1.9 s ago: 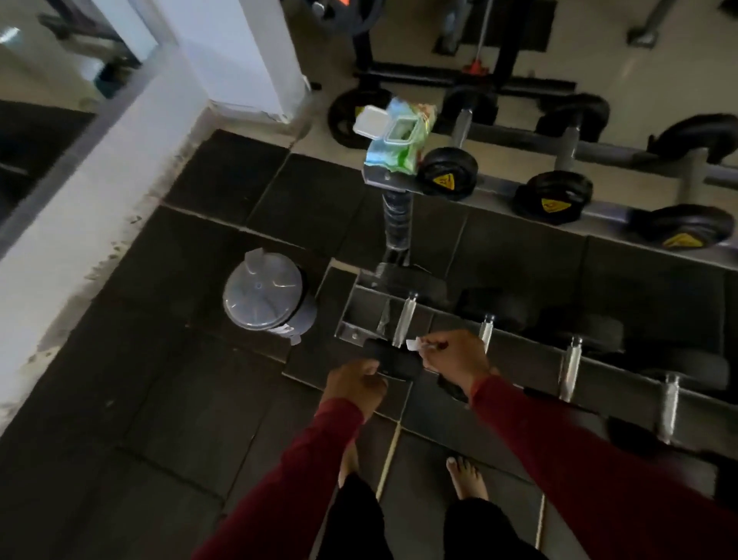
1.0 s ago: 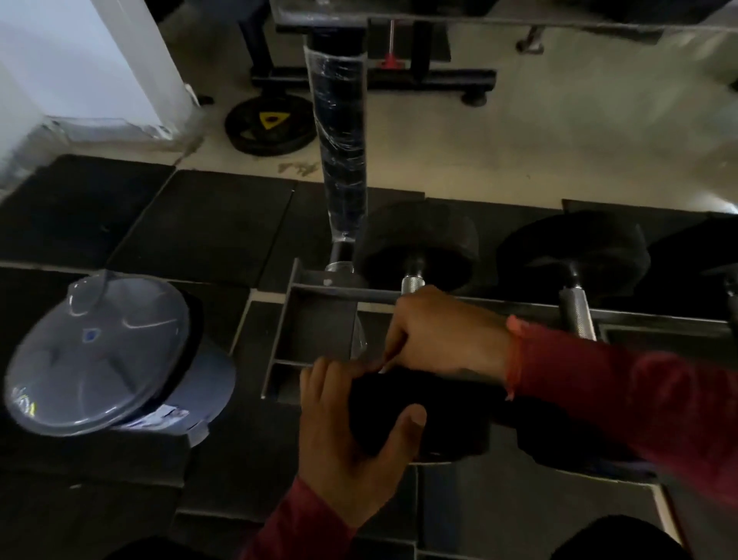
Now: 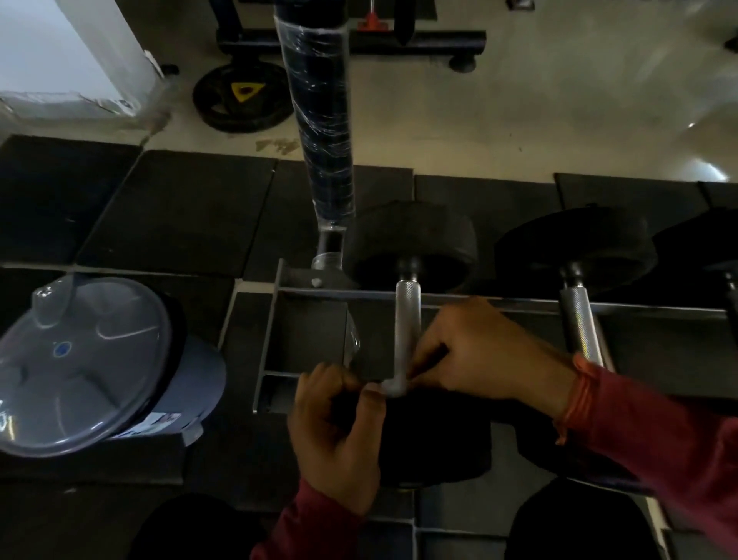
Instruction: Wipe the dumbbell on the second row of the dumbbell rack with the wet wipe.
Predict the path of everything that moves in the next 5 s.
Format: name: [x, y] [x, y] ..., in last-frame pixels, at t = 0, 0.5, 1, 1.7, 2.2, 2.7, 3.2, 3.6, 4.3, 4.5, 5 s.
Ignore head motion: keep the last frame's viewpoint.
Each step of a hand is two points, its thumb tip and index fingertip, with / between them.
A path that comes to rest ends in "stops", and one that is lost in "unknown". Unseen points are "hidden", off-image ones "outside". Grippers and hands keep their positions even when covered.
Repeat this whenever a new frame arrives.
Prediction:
small white wet wipe: [390, 387] [380, 380] [418, 383] [391, 381] [372, 379] [424, 377] [400, 355] [391, 343] [424, 288] stops
left hand: [369, 381]/[360, 407] [376, 403]/[373, 387] [392, 408]/[350, 366] [408, 481]/[343, 383] [403, 483]/[343, 387] [405, 483]/[350, 385] [402, 485]/[360, 388] [399, 485]/[361, 392] [402, 483]/[356, 382] [401, 482]/[356, 387] [400, 480]/[356, 380]
right hand: [396, 385]/[397, 376] [394, 380]/[396, 368] [419, 383]/[429, 381] [396, 385]/[402, 370] [376, 383]/[385, 371] [431, 375]/[425, 370] [414, 345]/[414, 340] [390, 340]/[397, 342] [422, 292]/[430, 282] [414, 282]/[430, 276] [416, 283]/[429, 280]

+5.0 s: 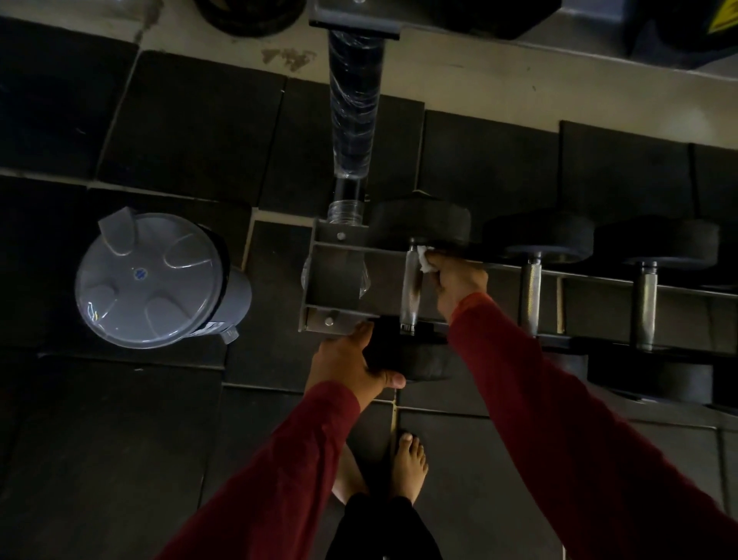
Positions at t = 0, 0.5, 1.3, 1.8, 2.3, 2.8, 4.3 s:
small white wet wipe: [424, 260] [413, 259] [427, 263] [420, 310] [421, 312] [422, 301] [416, 317]
right hand: [423, 257]/[432, 254] [411, 251]/[419, 249] [422, 263]/[426, 262] [413, 311]/[417, 305] [419, 311]/[416, 314] [413, 303]/[417, 301] [408, 309]/[398, 316]

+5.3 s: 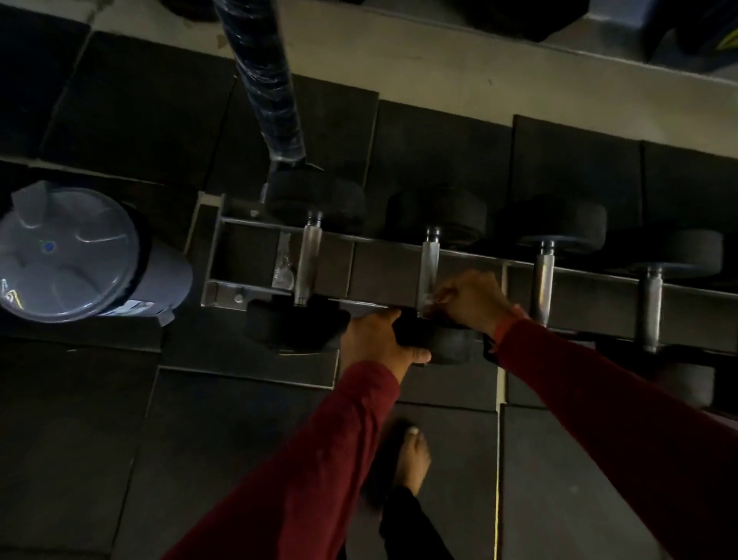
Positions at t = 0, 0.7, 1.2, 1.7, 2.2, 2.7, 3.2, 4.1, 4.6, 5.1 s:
small white wet wipe: [429, 303] [421, 303] [424, 302] [426, 301] [429, 300] [438, 303] [440, 309] [435, 291] [441, 244] [447, 248]
right hand: [426, 314]/[431, 302] [424, 301]/[428, 297] [415, 291]/[415, 285] [411, 292]/[416, 291] [426, 306]/[431, 302] [436, 302]/[447, 299] [448, 317]/[446, 317] [435, 291]/[437, 286] [437, 239]/[444, 241] [442, 249]/[450, 247]

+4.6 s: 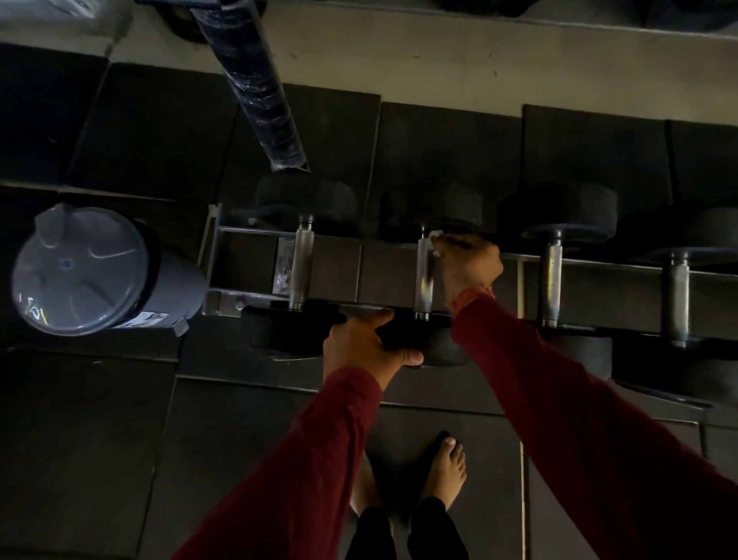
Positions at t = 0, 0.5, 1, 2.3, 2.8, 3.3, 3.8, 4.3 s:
small white wet wipe: [436, 240] [443, 244] [436, 239] [440, 261] [439, 256] [427, 287] [415, 296] [419, 310]
right hand: [431, 235]/[438, 236] [438, 246]/[446, 243] [435, 239]/[441, 237] [435, 270]/[437, 256] [435, 254]/[442, 250] [423, 281]/[423, 277] [427, 287]/[413, 290] [420, 299]/[416, 302]

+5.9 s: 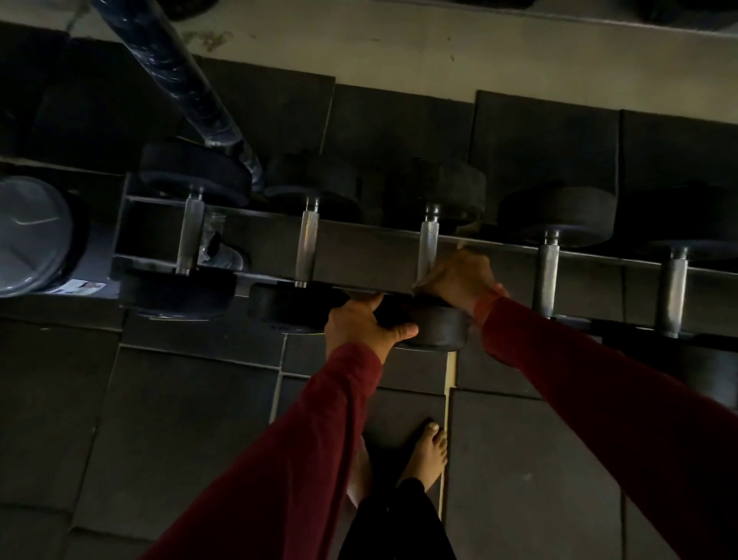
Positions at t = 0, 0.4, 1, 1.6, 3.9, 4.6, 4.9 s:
small white wet wipe: [420, 289] hidden hidden [432, 287] [447, 225] [416, 222] [426, 221]
right hand: [418, 271]/[430, 272] [413, 276]/[423, 267] [410, 272]/[423, 267] [433, 292]/[434, 286] [436, 223]/[441, 232] [433, 239]/[419, 226] [445, 239]/[434, 221]

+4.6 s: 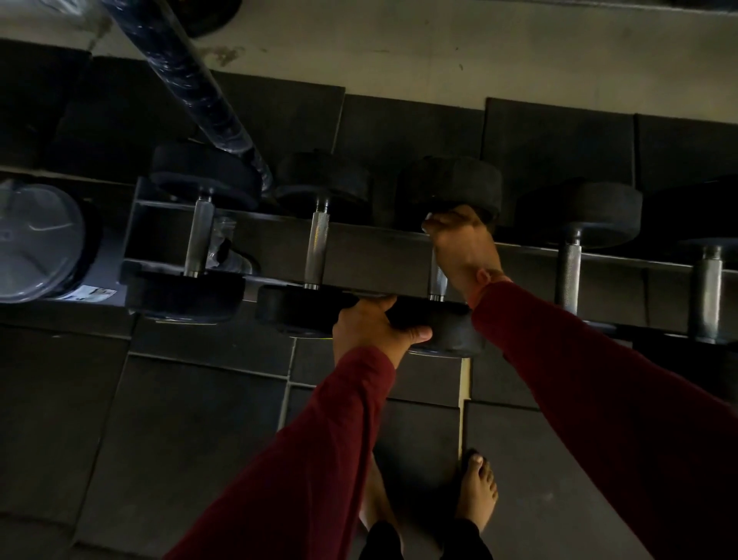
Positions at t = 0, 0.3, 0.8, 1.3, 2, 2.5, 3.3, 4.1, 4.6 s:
small white wet wipe: [429, 222] [440, 221] [456, 231] [448, 279] [425, 278] [428, 279] [434, 281] [560, 311] [557, 316]
left hand: [431, 327]/[395, 294] [432, 328]/[393, 293] [431, 328]/[391, 295] [431, 330]/[392, 295] [432, 328]/[391, 295] [434, 328]/[391, 294] [433, 326]/[393, 293] [593, 365]/[547, 337] [600, 370]/[554, 335]
right hand: [447, 239]/[433, 226] [460, 239]/[449, 220] [462, 235]/[459, 229] [451, 279]/[456, 282] [426, 260]/[436, 254] [427, 261]/[424, 259] [439, 274]/[446, 273] [558, 311]/[552, 306] [566, 314]/[559, 305]

